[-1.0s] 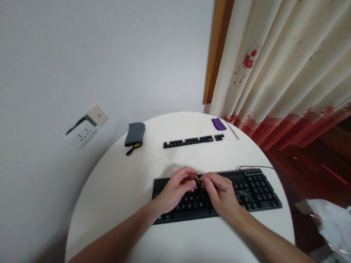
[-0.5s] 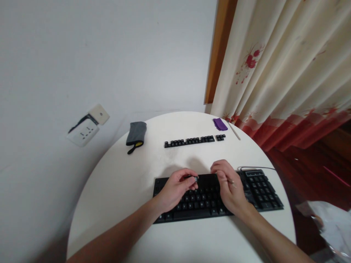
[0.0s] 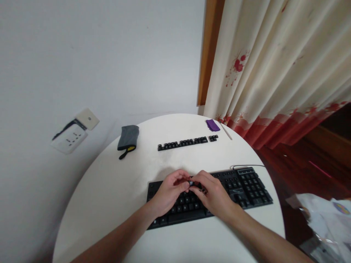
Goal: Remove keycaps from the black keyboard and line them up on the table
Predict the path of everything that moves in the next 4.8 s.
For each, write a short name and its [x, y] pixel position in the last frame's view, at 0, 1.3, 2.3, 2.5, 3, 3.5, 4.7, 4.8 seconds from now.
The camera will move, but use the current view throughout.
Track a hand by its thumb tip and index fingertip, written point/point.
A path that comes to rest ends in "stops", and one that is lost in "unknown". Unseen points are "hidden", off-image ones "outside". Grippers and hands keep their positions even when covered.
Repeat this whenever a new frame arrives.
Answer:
wire keycap puller: [203, 190] [226, 139] [222, 136] [224, 135] [265, 160] [253, 169] [223, 169] [210, 168]
black keycap: [191, 183] [220, 141] [217, 139] stops
black keycap: hidden hidden hidden hidden hidden hidden [210, 172] [197, 174]
left hand: [191, 183]/[189, 178] [184, 174]/[188, 180] [186, 175]/[189, 181] [185, 174]/[189, 181] [185, 175]/[189, 181] [186, 175]/[190, 181] [188, 177]/[192, 175] [187, 176]/[192, 172]
right hand: [193, 188]/[188, 184] [222, 143]/[223, 142] [220, 141]/[220, 141] [220, 140]/[221, 140] [269, 151]/[259, 158] [250, 165]/[248, 174] [219, 158]/[216, 167] [204, 162]/[202, 170]

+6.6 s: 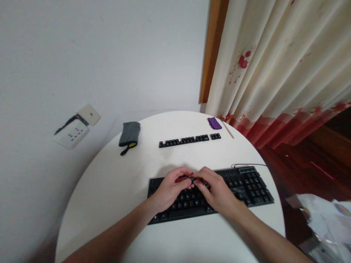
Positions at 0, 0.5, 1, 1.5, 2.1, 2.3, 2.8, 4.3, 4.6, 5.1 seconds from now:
wire keycap puller: [205, 183] [204, 186] [236, 134] [230, 133] [236, 130] [234, 131] [228, 125] [257, 168] [261, 169] [235, 163]
black keycap: [192, 180] [194, 182] [228, 133] [225, 135] stops
thin wooden-handled brush: [228, 130] [228, 130] [228, 130] [228, 130] [228, 130] [229, 127] [221, 122] [218, 123] stops
left hand: [192, 182]/[192, 176] [193, 184]/[191, 178] [185, 169]/[190, 177] [183, 169]/[189, 178] [183, 168]/[190, 177] [184, 168]/[190, 177] [184, 168]/[189, 178] [184, 168]/[190, 177] [184, 169]/[190, 178] [190, 175]/[193, 176]
right hand: [198, 182]/[191, 181] [195, 186]/[190, 183] [228, 135]/[228, 134] [227, 138]/[226, 136] [232, 133]/[234, 134] [232, 135]/[234, 136] [226, 129]/[226, 129] [251, 166]/[252, 174] [254, 165]/[256, 175] [227, 157]/[228, 166]

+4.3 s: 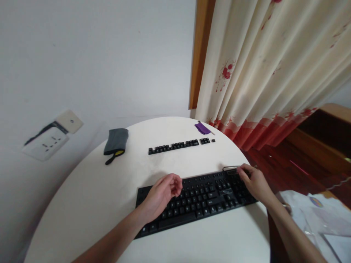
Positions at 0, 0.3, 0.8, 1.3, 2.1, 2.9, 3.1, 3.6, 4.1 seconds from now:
wire keycap puller: [243, 170] [247, 170] [223, 166] [197, 179] [198, 178] [199, 178] [197, 181] [191, 185] [225, 138]
black keycap: hidden hidden [206, 173] [179, 183] [181, 185] [181, 183] [179, 183] [180, 184] [218, 140]
left hand: [174, 175]/[180, 184] [174, 176]/[180, 184] [180, 181]/[183, 182] [179, 183]/[184, 179] [181, 184]/[182, 183] [182, 187]/[182, 182] [179, 182]/[181, 180] [181, 187]/[179, 181] [175, 177]/[179, 181]
right hand: [237, 169]/[239, 176] [240, 167]/[242, 176] [215, 161]/[216, 170] [188, 175]/[187, 184] [190, 174]/[190, 183] [190, 174]/[190, 184] [198, 167]/[196, 179] [181, 190]/[179, 185] [218, 141]/[219, 140]

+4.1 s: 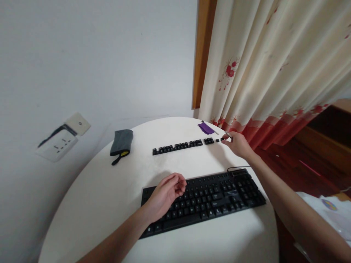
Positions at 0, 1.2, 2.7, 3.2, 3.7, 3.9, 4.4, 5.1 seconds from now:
wire keycap puller: [229, 138] [228, 139] [249, 138] [261, 171] [257, 171] [255, 170] [254, 170] [257, 171]
right hand: [222, 141]/[223, 139] [223, 142]/[224, 142] [250, 130]/[241, 136] [258, 163]/[256, 173] [250, 166]/[251, 175] [249, 166]/[250, 174] [247, 167]/[249, 176] [252, 164]/[250, 173]

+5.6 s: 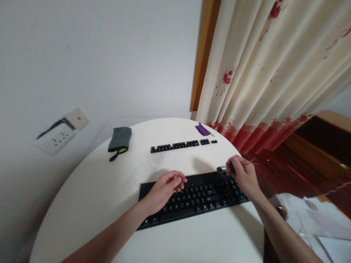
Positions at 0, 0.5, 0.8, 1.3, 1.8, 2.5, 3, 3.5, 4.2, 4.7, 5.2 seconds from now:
wire keycap puller: [234, 166] [197, 175] [197, 181] [194, 178] [192, 182] [229, 140] [225, 141] [224, 141] [224, 141] [255, 158] [253, 169]
black keycap: [219, 169] [181, 179] [182, 180] [184, 179] [184, 179] [224, 140] [219, 141] stops
right hand: [232, 157]/[229, 168] [192, 168]/[189, 178] [187, 177]/[186, 186] [194, 171]/[192, 181] [186, 183]/[181, 179] [225, 141]/[225, 141] [221, 143]/[220, 141] [221, 143]/[222, 143] [221, 142]/[221, 141] [259, 148]/[249, 158] [251, 161]/[247, 171]

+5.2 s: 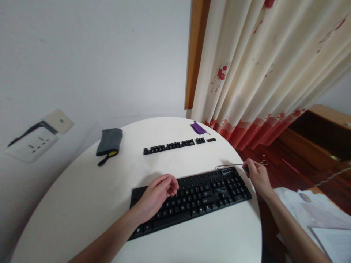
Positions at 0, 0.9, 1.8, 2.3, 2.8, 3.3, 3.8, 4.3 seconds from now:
wire keycap puller: [248, 167] [242, 165] [191, 182] [203, 176] [185, 188] [224, 137] [221, 139] [221, 139]
black keycap: hidden [227, 169] [175, 185] [175, 183] [176, 185] [219, 137] [217, 139] [217, 139]
left hand: [172, 178]/[176, 186] [174, 181]/[176, 187] [174, 186]/[177, 179] [174, 183]/[176, 180] [175, 184]/[176, 180] [171, 177]/[175, 183] stops
right hand: [246, 160]/[243, 169] [242, 153]/[236, 165] [180, 178]/[178, 188] [195, 169]/[190, 177] [178, 190]/[172, 187] [220, 138]/[220, 138] [219, 141]/[220, 142] [219, 141]/[220, 141]

